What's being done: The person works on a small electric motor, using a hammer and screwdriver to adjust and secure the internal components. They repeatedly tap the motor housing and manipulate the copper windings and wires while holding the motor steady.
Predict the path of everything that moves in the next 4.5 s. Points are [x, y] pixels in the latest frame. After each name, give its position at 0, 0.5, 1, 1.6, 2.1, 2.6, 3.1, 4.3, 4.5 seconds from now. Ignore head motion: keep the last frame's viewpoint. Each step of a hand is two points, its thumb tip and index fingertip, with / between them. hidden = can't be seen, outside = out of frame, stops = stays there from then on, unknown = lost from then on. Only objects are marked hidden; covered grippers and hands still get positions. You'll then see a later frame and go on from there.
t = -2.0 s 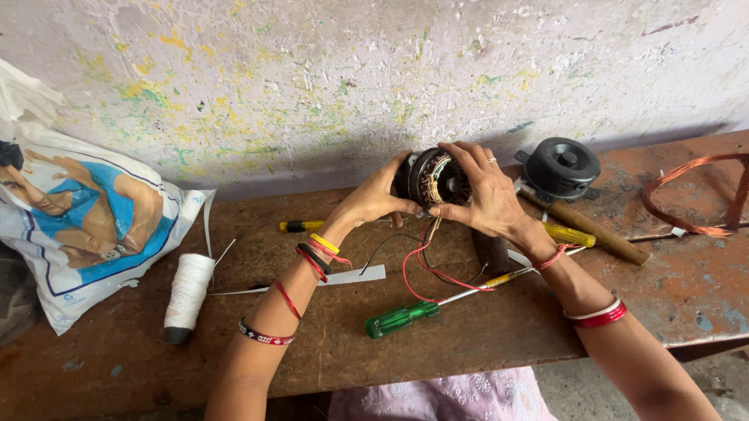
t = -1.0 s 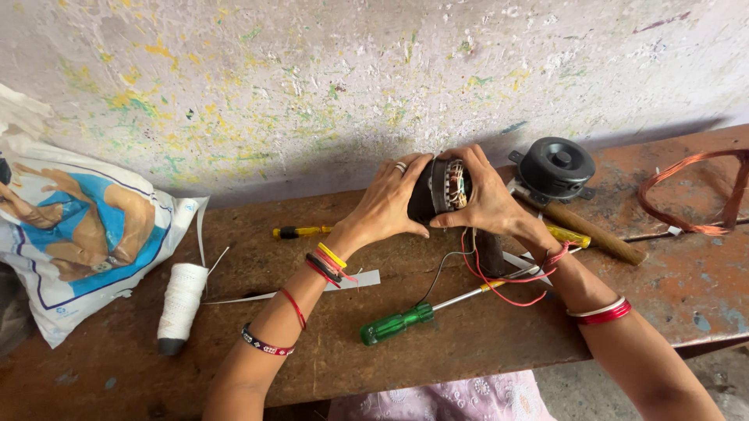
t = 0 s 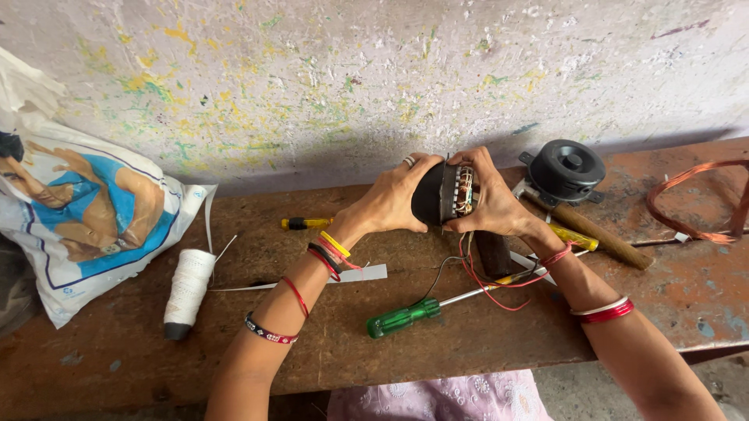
black electric motor with copper windings: [445, 194] [447, 191] [425, 186] [418, 170] [420, 171] [419, 175] [430, 188] stops
hammer with wooden handle: [585, 226] [585, 226] [585, 226] [585, 226] [585, 226] [559, 211] [560, 216] [526, 227] [481, 242]
large yellow screwdriver: [563, 234] [563, 234] [559, 230] [556, 228] [543, 210] [512, 232] stops
left hand: [427, 231]/[441, 158] [435, 231]/[440, 156] [415, 222]/[414, 150] [419, 206]/[397, 144] [419, 209]/[400, 147] [418, 214]/[401, 149] [421, 227]/[414, 157] stops
right hand: [448, 228]/[452, 161] [483, 182]/[480, 136] [503, 217]/[504, 202] [523, 204]/[516, 202] [513, 180]/[513, 171] [538, 208]/[540, 188] [560, 228]/[578, 212] [520, 200]/[500, 192] [480, 216]/[470, 186]

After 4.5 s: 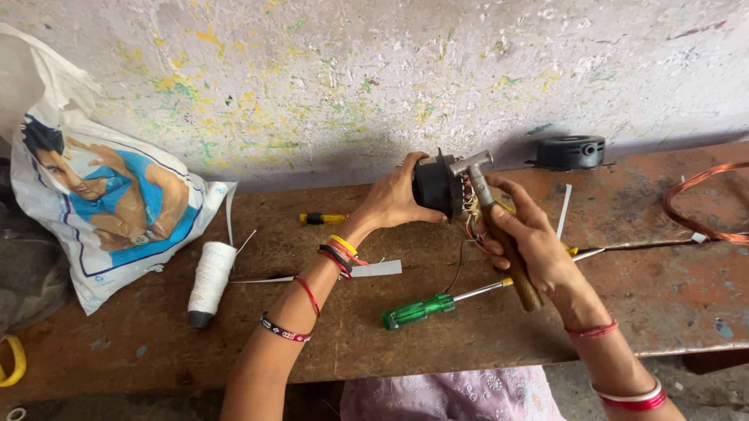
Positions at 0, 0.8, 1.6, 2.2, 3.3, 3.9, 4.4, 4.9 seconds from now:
black electric motor with copper windings: [441, 186] [443, 188] [446, 186] [466, 186] [439, 177] [451, 185] [455, 191] [458, 189]
hammer with wooden handle: [501, 229] [495, 245] [526, 238] [530, 238] [510, 247] [516, 236] [509, 255] [509, 254]
left hand: [441, 220]/[425, 156] [442, 223]/[426, 158] [440, 198]/[427, 139] [483, 224]/[471, 137] [430, 209]/[447, 146] [435, 216]/[458, 151] [437, 223]/[459, 156] [442, 217]/[453, 151]
right hand: [496, 210]/[485, 181] [488, 226]/[486, 187] [526, 214]/[533, 184] [526, 235]/[533, 198] [496, 236]/[508, 201] [506, 230]/[530, 192] [497, 239]/[507, 208] [500, 239]/[508, 207]

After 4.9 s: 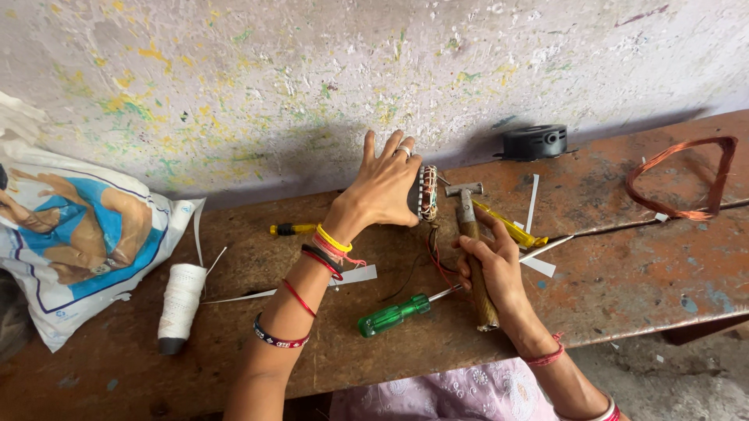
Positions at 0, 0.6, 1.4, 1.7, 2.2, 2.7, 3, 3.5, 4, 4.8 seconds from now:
hammer with wooden handle: [475, 255] [479, 255] [477, 247] [465, 256] [479, 245] [481, 245] [479, 241] [481, 244] [459, 256] [460, 253]
left hand: [410, 222]/[415, 155] [417, 230]/[439, 139] [415, 229]/[434, 141] [413, 229]/[430, 141] [413, 230]/[431, 142] [410, 229]/[427, 143] [409, 228]/[425, 144] [411, 227]/[428, 143] [409, 226]/[426, 146] [408, 225]/[422, 146]
right hand: [466, 240]/[473, 207] [476, 236]/[477, 211] [475, 233]/[482, 207] [460, 238]/[461, 212] [475, 230]/[489, 204] [477, 231]/[494, 210] [477, 226]/[491, 202] [475, 231]/[491, 211] [453, 242]/[455, 219] [454, 239]/[455, 214]

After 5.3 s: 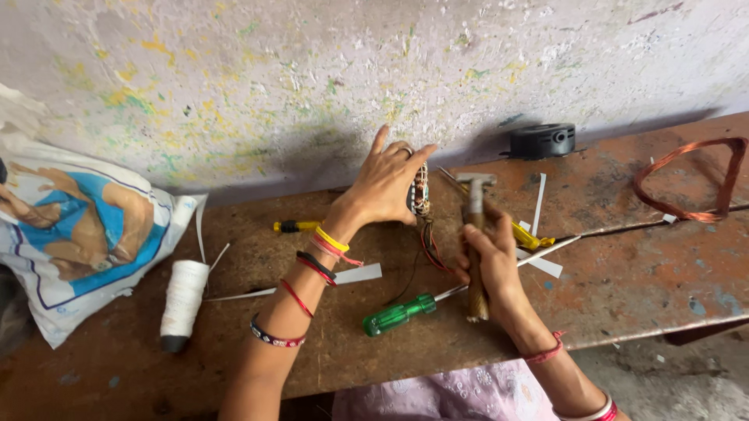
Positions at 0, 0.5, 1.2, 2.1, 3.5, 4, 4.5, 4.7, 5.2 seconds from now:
black electric motor with copper windings: [418, 191] [394, 190] [394, 190] [409, 199] stops
hammer with wooden handle: [475, 246] [481, 247] [504, 209] [524, 205] stops
slim yellow screwdriver with black band: [308, 226] [308, 226] [308, 226] [308, 226] [308, 226] [308, 226] [308, 226] [308, 226] [284, 238]
left hand: [412, 225]/[431, 144] [349, 184]/[358, 154] [366, 156]/[362, 140] [418, 210]/[417, 164] [407, 237]/[410, 157] [401, 227]/[438, 162] [389, 229]/[399, 149] [356, 219]/[367, 173] [360, 237]/[361, 203]
right hand: [470, 230]/[479, 206] [472, 232]/[484, 202] [495, 212]/[489, 177] [512, 208]/[511, 177] [508, 194]/[515, 191] [508, 195]/[503, 185] [499, 201]/[496, 192] stops

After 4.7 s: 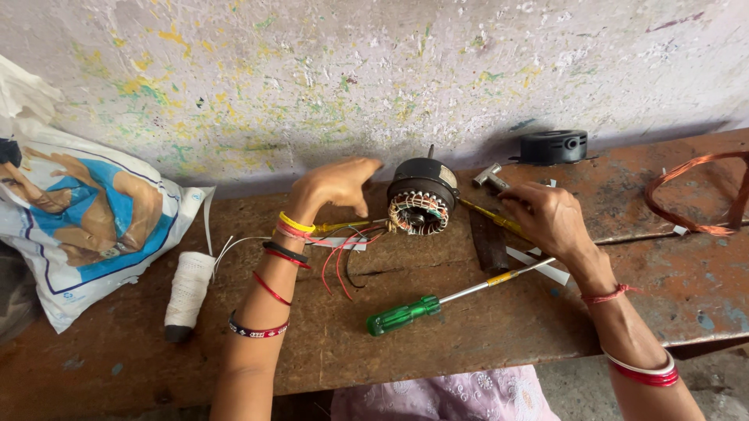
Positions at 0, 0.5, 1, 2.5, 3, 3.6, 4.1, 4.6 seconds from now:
black electric motor with copper windings: [423, 195] [423, 195] [423, 195] [414, 171] [427, 176] [425, 177] [424, 174] [432, 180]
hammer with wooden handle: [529, 205] [529, 205] [527, 206] [544, 217] [535, 207] [539, 196] [511, 217] [509, 215]
slim yellow screwdriver with black band: [325, 228] [297, 228] [268, 257] stops
left hand: [362, 215]/[375, 169] [365, 233]/[367, 200] [384, 213]/[384, 151] [407, 151]/[396, 184] [427, 167]/[394, 156] [423, 165]/[412, 145] [419, 157]/[412, 140] [431, 172]/[422, 145]
right hand: [506, 204]/[504, 195] [506, 205]/[503, 197] [506, 204]/[499, 196] [472, 228]/[473, 183] [506, 210]/[520, 184] [522, 183]/[531, 174] [472, 220]/[477, 200] [470, 219]/[472, 199]

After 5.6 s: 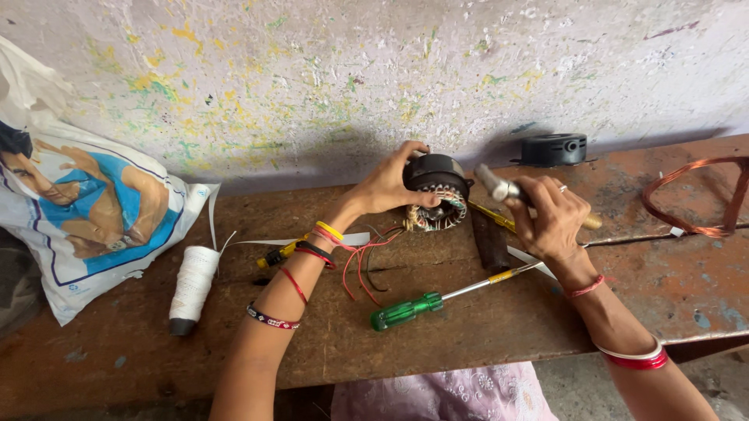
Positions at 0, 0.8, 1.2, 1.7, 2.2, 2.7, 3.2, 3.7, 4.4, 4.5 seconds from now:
black electric motor with copper windings: [435, 191] [434, 195] [432, 195] [435, 198] [442, 193] [439, 192] [437, 192] [431, 182] [426, 178] [426, 178]
hammer with wooden handle: [541, 202] [556, 211] [549, 218] [548, 222] [549, 213] [546, 206] [544, 202] [538, 199] [524, 215] [523, 215]
left hand: [436, 206]/[430, 152] [433, 191]/[437, 164] [429, 178]/[437, 161] [438, 185]/[405, 164] [455, 211]/[414, 155] [443, 226]/[403, 166] [451, 230]/[412, 170] [444, 211]/[407, 167] [436, 208]/[402, 155] [437, 209]/[403, 155]
right hand: [510, 195]/[520, 187] [512, 202]/[519, 194] [497, 203]/[508, 197] [493, 208]/[510, 192] [516, 190]/[523, 190] [514, 184]/[520, 184] [510, 181]/[514, 176] [511, 187]/[512, 174] [490, 216]/[477, 196] [491, 217]/[479, 194]

